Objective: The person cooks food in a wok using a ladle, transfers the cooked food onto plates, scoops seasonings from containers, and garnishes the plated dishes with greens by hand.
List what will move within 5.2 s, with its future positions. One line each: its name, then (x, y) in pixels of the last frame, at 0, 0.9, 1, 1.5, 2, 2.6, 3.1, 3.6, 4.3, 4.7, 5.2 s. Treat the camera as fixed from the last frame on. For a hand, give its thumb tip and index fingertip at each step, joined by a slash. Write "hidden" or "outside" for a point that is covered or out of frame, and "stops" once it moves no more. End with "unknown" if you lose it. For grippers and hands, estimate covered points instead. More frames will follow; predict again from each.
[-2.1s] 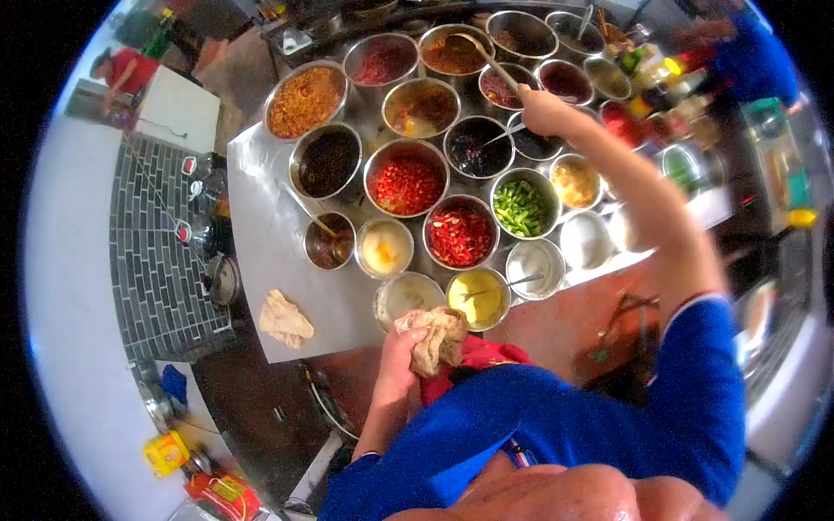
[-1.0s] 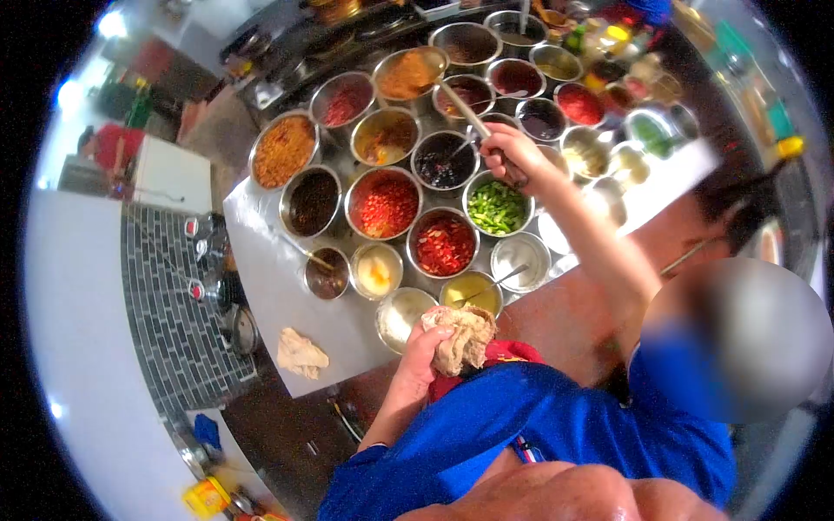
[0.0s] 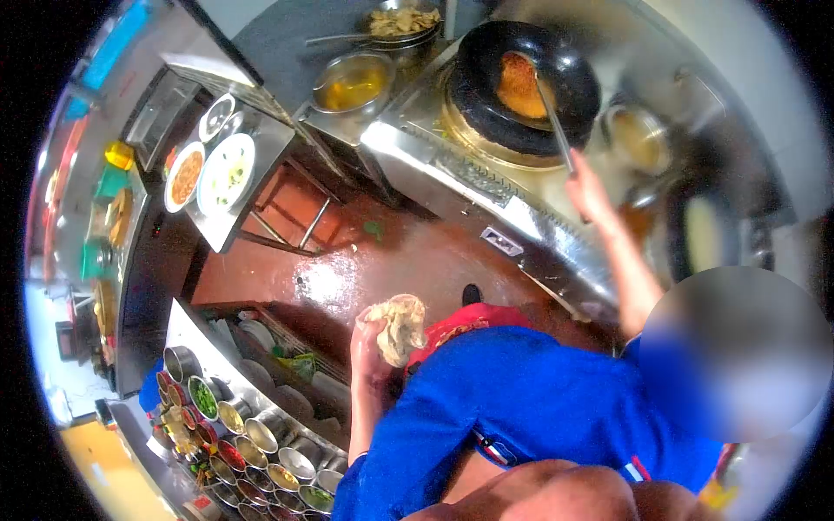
long steel ladle: (553, 117) (387, 196) (314, 296) outside outside (548, 139) (561, 110) (530, 82) (651, 147) (650, 121) (726, 156)
crumpled beige cloth: (399, 327) (410, 333) (395, 359) (404, 492) (396, 511) (394, 364) (432, 270) (449, 129) (486, 132) (403, 219) hidden
left hand: (383, 319)/(393, 303) (396, 325)/(401, 315) (381, 353)/(385, 345) (399, 497)/(393, 493) (391, 515)/(385, 510) (383, 365)/(389, 344) (417, 259)/(430, 250) (441, 116)/(454, 114) (485, 113)/(486, 115) (398, 201)/(408, 208) (391, 264)/(389, 268)
right hand: (571, 181)/(575, 149) (457, 253)/(447, 214) (400, 334)/(377, 294) outside outside (570, 209)/(568, 169) (556, 138)/(561, 134) (536, 131)/(542, 113) (661, 169)/(661, 171) (669, 168)/(665, 158) (702, 179)/(716, 176)

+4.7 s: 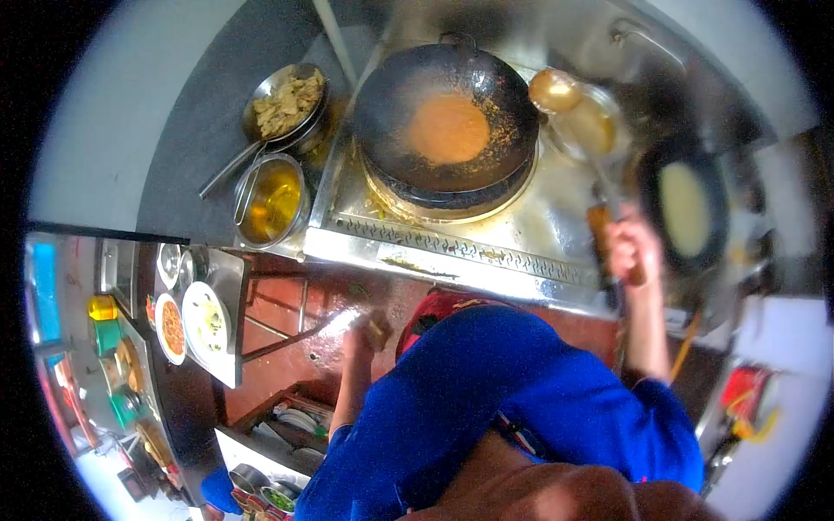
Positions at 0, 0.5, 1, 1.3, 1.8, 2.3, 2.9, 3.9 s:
long steel ladle: (593, 163) (691, 154) (638, 151) (609, 153) (585, 149) (607, 155) (606, 149) (552, 237)
crumpled beige cloth: (375, 331) hidden hidden hidden hidden hidden (382, 367) (250, 184)
left hand: (363, 318)/(376, 317) (383, 356)/(383, 356) (384, 354)/(385, 354) (385, 359)/(385, 359) (393, 370)/(392, 367) (386, 370)/(387, 370) (356, 353)/(361, 347) (234, 176)/(236, 166)
right hand: (624, 224)/(618, 203) (666, 194)/(682, 179) (623, 221)/(638, 198) (609, 182)/(613, 185) (614, 201)/(607, 182) (603, 190)/(608, 175) (631, 206)/(622, 188) (534, 299)/(549, 282)

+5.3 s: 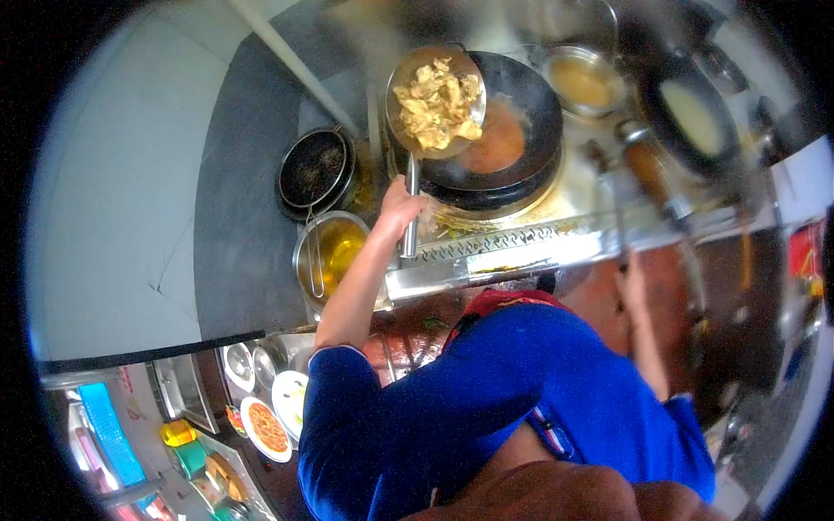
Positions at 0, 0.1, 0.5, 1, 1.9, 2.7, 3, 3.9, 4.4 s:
long steel ladle: (618, 221) (618, 220) (607, 174) (502, 120) (524, 135) outside outside outside outside
crumpled beige cloth: (424, 216) (419, 210) (365, 185) (347, 231) (494, 397) (581, 483) (592, 494) (581, 487) (587, 495)
perforated steel strainer with handle: (434, 109) (440, 105) (340, 77) (301, 181) hidden hidden hidden hidden hidden
pile of pale fried meat pieces: (438, 103) (451, 106) (484, 130) (463, 130) (485, 157) hidden hidden hidden hidden
left hand: (421, 202)/(412, 191) (420, 193)/(407, 181) (366, 175)/(362, 165) (319, 218)/(338, 213) (479, 397)/(485, 383) (573, 493)/(568, 493) (589, 505)/(588, 500) (588, 495)/(586, 495) (589, 504)/(588, 504)
right hand: (618, 270)/(629, 242) (618, 270)/(629, 242) (621, 258)/(628, 221) (548, 179)/(534, 144) (564, 192)/(551, 160) (561, 505)/(537, 511) outside outside (565, 511)/(559, 519)

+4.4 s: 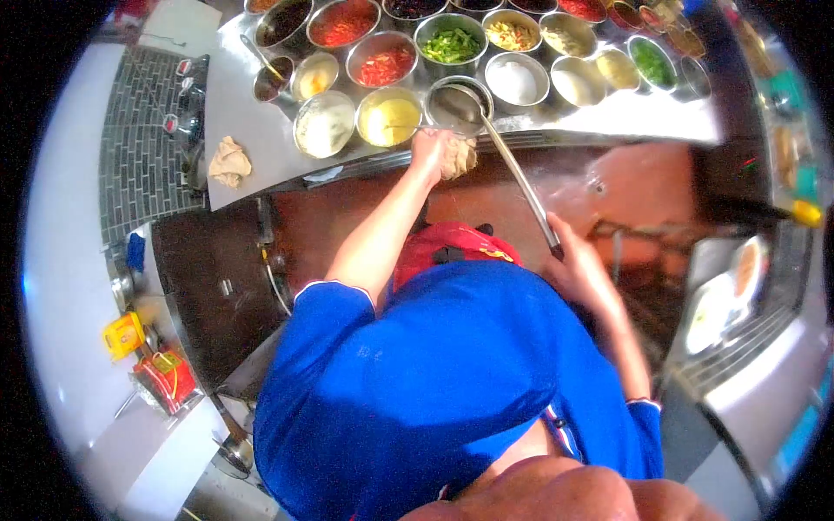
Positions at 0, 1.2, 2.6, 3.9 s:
long steel ladle: (509, 165) (517, 133) (296, 269) (339, 244)
crumpled beige cloth: (457, 155) (429, 177) (310, 331) (336, 295)
small steel seasoning spoon: (409, 128) (409, 128) (395, 110) (409, 124)
left hand: (448, 131)/(449, 129) (426, 158)/(415, 143) (302, 329)/(302, 322) (331, 283)/(335, 282)
right hand: (555, 262)/(555, 218) (586, 230)/(568, 196) (416, 112)/(415, 113) (436, 108)/(431, 118)

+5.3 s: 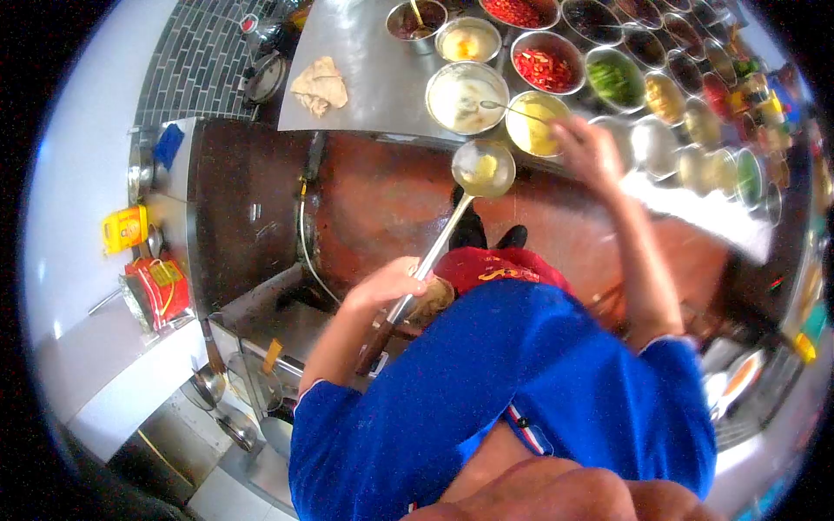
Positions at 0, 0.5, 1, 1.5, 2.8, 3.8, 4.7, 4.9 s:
long steel ladle: (438, 247) (398, 241) (395, 241) (403, 178) (463, 500) (758, 281) (726, 91) (743, 101)
crumpled beige cloth: (431, 300) (399, 297) (397, 298) (426, 258) (571, 397) (729, 323) (725, 147) (743, 159)
small steel seasoning spoon: (516, 112) (490, 112) (491, 104) (491, 104) hidden hidden hidden hidden
left hand: (426, 289)/(425, 284) (391, 291)/(406, 278) (388, 293)/(389, 283) (408, 237)/(404, 229) (586, 403)/(580, 400) (739, 314)/(744, 303) (734, 141)/(715, 111) (753, 154)/(733, 124)
right hand: (553, 130)/(551, 129) (520, 91)/(516, 103) (533, 97)/(526, 100) (518, 240)/(511, 241) (455, 478)/(453, 485) (699, 343)/(696, 325) (796, 195)/(793, 194) (808, 177)/(806, 176)

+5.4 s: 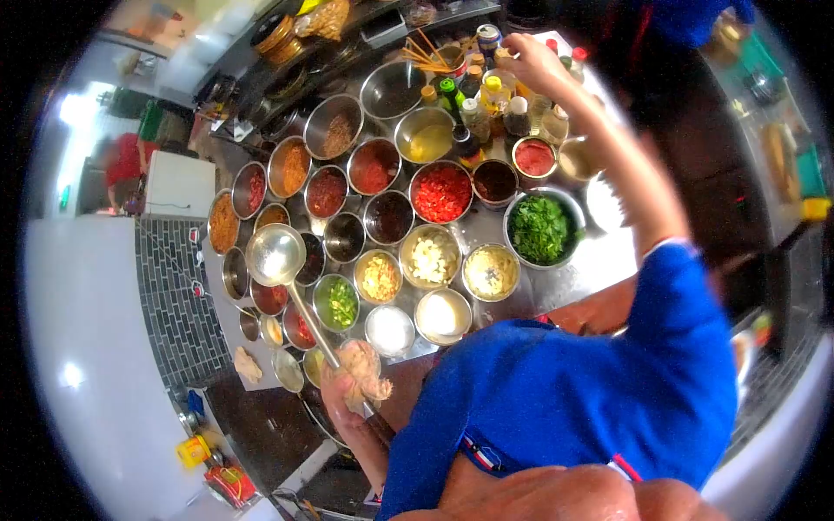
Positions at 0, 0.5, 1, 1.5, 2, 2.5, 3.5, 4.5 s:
long steel ladle: (313, 326) (319, 322) (332, 306) (375, 270) (407, 310) (420, 333) (416, 345) (422, 340)
crumpled beige cloth: (364, 373) (372, 368) (380, 359) (387, 352) (394, 372) (409, 374) (414, 373) (419, 369)
clear bottle of yellow oil: (474, 121) (475, 118) (479, 95) (625, 261) (589, 266) (543, 263) (546, 255) (543, 254)
left hand: (345, 379)/(341, 350) (353, 376)/(344, 349) (364, 364)/(361, 332) (370, 351)/(380, 312) (386, 369)/(405, 339) (403, 364)/(421, 340) (406, 363)/(424, 351) (411, 356)/(425, 350)
right hand: (500, 59)/(506, 47) (479, 116)/(464, 109) (485, 81)/(490, 70) (640, 242)/(653, 232) (582, 258)/(602, 246) (566, 257)/(568, 242) (551, 249)/(559, 247) (552, 249)/(559, 247)

